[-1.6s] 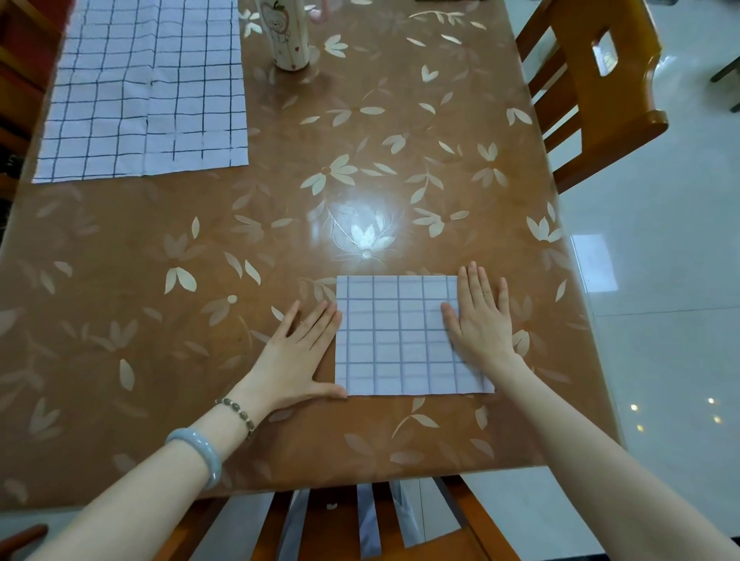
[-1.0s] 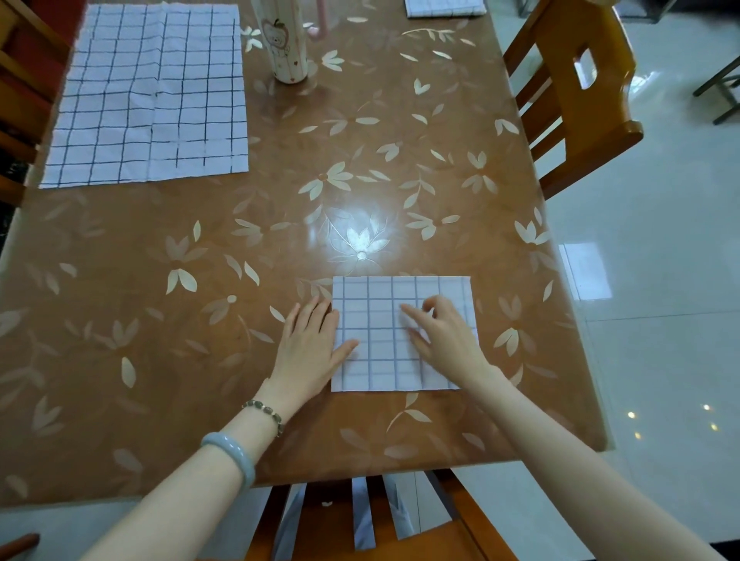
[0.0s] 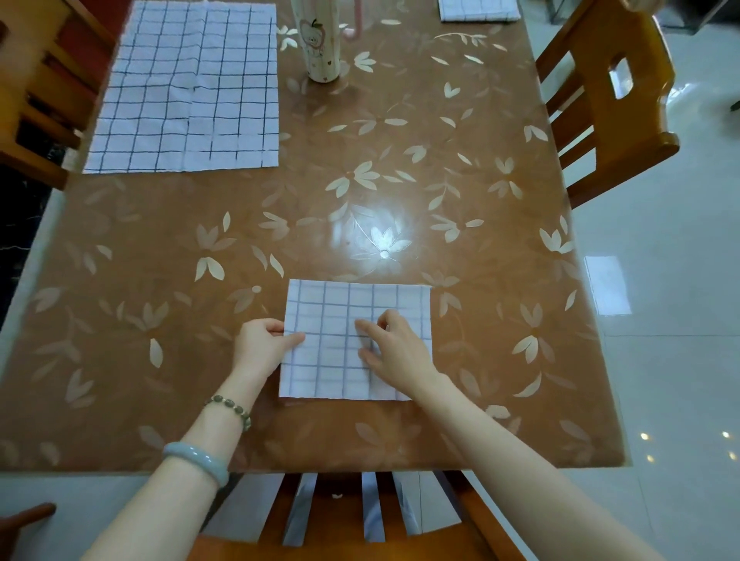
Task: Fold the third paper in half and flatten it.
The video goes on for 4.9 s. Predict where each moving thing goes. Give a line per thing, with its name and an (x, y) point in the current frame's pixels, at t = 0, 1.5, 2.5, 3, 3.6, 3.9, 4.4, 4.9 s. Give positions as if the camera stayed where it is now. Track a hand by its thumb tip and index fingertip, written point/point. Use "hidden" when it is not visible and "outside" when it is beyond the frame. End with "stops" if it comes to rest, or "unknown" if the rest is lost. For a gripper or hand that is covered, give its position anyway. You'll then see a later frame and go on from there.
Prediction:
left hand: (305, 334)/(297, 333) (382, 341)/(379, 305) (370, 333)/(353, 287) (371, 338)/(353, 296) (355, 358)/(342, 309) (353, 377)/(340, 329) (353, 384)/(339, 330) (363, 340)/(346, 299)
right hand: (363, 348)/(361, 325) (369, 334)/(358, 314) (404, 320)/(406, 315) (369, 315)/(374, 294) (386, 315)/(405, 291) (387, 315)/(407, 287) (372, 355)/(388, 321) (363, 315)/(371, 291)

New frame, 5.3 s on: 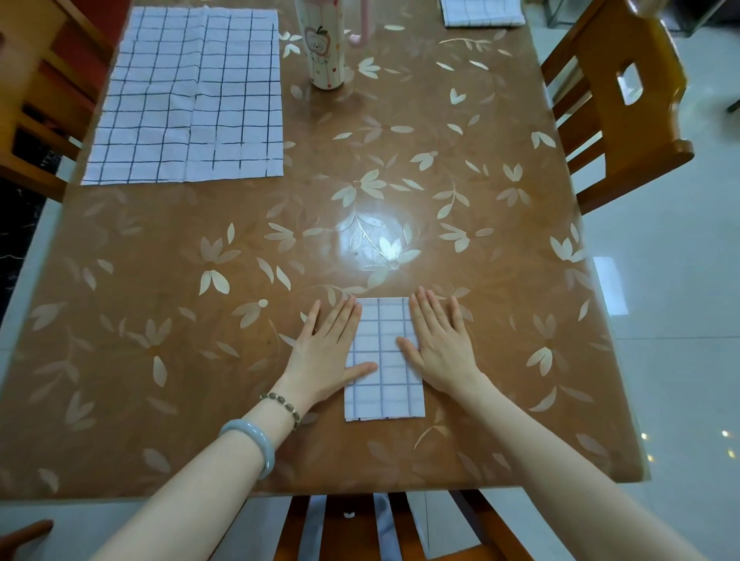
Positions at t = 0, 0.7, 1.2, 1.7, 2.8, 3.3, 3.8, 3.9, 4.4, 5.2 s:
white grid-patterned paper: (383, 357) (385, 357) (391, 366) (437, 420) outside outside outside outside outside outside
left hand: (374, 359)/(349, 309) (371, 344)/(338, 318) (384, 352)/(385, 338) (380, 371)/(375, 357) outside outside outside outside outside outside
right hand: (400, 331)/(417, 304) (406, 367)/(419, 336) (405, 392)/(402, 374) (488, 455)/(483, 418) outside outside outside outside outside outside

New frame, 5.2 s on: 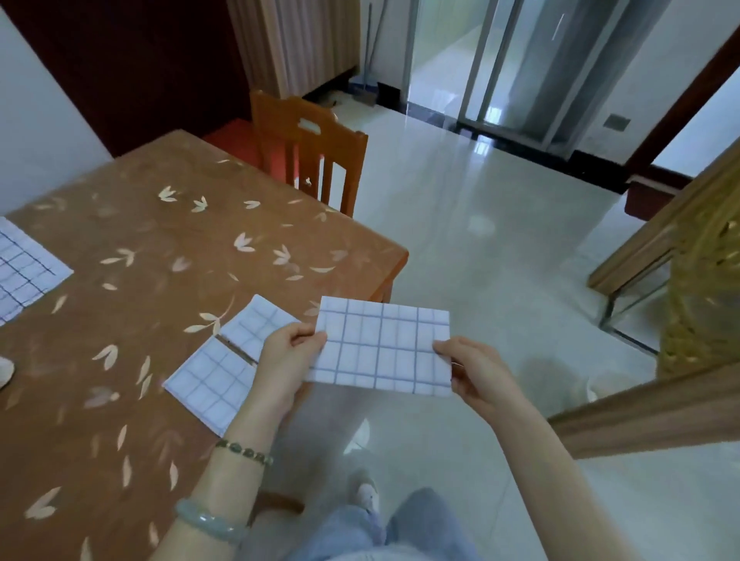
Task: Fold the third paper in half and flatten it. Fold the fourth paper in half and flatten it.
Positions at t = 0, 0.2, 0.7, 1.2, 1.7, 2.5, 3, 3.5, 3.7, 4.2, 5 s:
white grid-patterned paper: (382, 346) (373, 299) (358, 238) (317, 269) (309, 296) (303, 292) stops
left hand: (323, 331)/(327, 332) (321, 292)/(323, 294) (326, 259)/(327, 264) (334, 299)/(340, 300) (335, 310)/(345, 312) (349, 298)/(322, 313) (326, 181)/(283, 171) (439, 71)/(398, 40) (463, 53)/(423, 29) (415, 39)/(381, 19) outside
right hand: (433, 349)/(431, 349) (418, 295)/(417, 297) (378, 214)/(378, 220) (295, 244)/(304, 239) (282, 282)/(286, 271) (312, 280)/(291, 275) (331, 179)/(307, 160) (448, 73)/(444, 40) (466, 54)/(461, 22) (429, 35)/(422, 9) (304, 2)/outside

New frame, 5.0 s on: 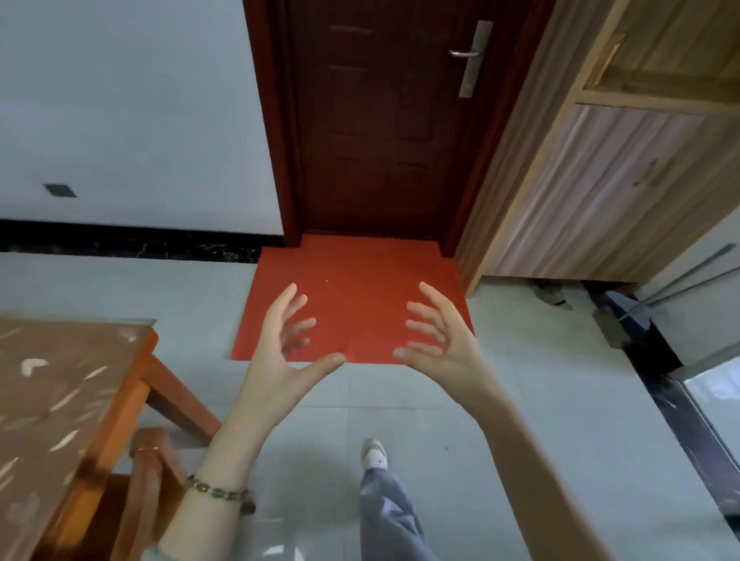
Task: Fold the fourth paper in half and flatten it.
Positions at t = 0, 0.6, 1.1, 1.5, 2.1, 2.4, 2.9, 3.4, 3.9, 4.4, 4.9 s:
left hand: (343, 356)/(299, 285) (259, 199)/(200, 176) (143, 152)/(79, 140) (70, 135)/outside outside outside outside outside outside outside outside
right hand: (391, 355)/(418, 286) (285, 198)/(279, 158) (166, 146)/(148, 108) (86, 134)/(59, 108) outside outside outside outside outside outside outside

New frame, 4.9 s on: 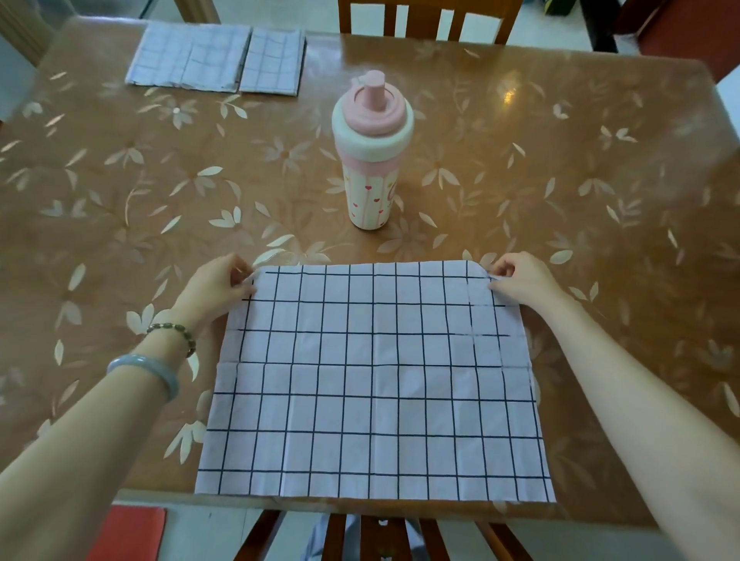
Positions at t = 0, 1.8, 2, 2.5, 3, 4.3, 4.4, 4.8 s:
left hand: (254, 288)/(248, 279) (227, 378)/(212, 378) (291, 349)/(282, 316) (322, 350)/(309, 313) (325, 350)/(307, 310) (253, 359)/(209, 358) (254, 358)/(215, 359) (237, 363)/(226, 370)
right hand: (492, 286)/(491, 280) (564, 411)/(543, 386) (487, 361)/(481, 330) (356, 359)/(368, 320) (500, 345)/(523, 317) (369, 374)/(369, 341) (367, 377)/(370, 340) (371, 385)/(373, 335)

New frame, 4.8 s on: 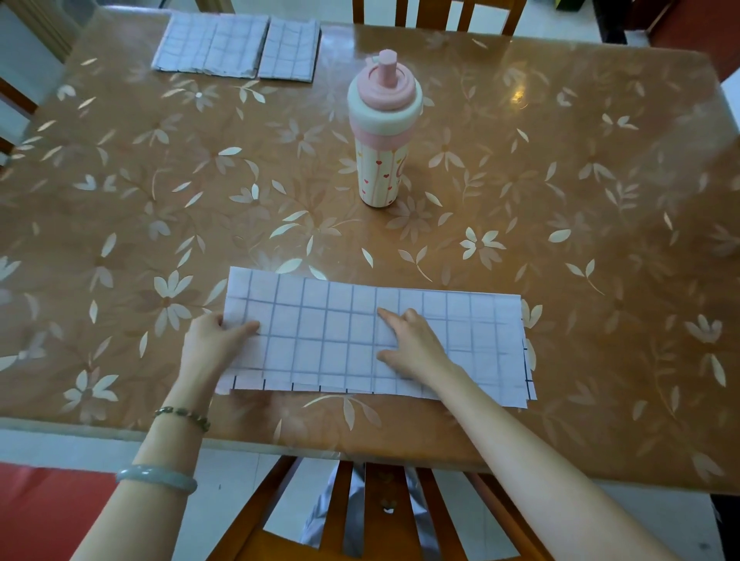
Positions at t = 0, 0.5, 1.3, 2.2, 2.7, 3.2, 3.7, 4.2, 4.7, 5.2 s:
white grid-patterned paper: (376, 339) (339, 345) (412, 352) (416, 357) (414, 357) (414, 357) (414, 357) (415, 357) (367, 351) (364, 350)
left hand: (256, 322)/(246, 328) (224, 301)/(222, 308) (453, 334)/(447, 349) (376, 340)/(355, 303) (375, 339)/(355, 302) (365, 343)/(337, 305) (367, 356)/(341, 319) (359, 343)/(346, 348) (310, 340)/(294, 351) (321, 372)/(308, 321)
right hand: (378, 347)/(379, 303) (337, 361)/(341, 310) (496, 319)/(473, 330) (479, 344)/(487, 328) (403, 326)/(410, 305) (468, 338)/(483, 308) (413, 361)/(413, 324) (415, 366)/(414, 322) (370, 362)/(371, 317) (359, 376)/(367, 313)

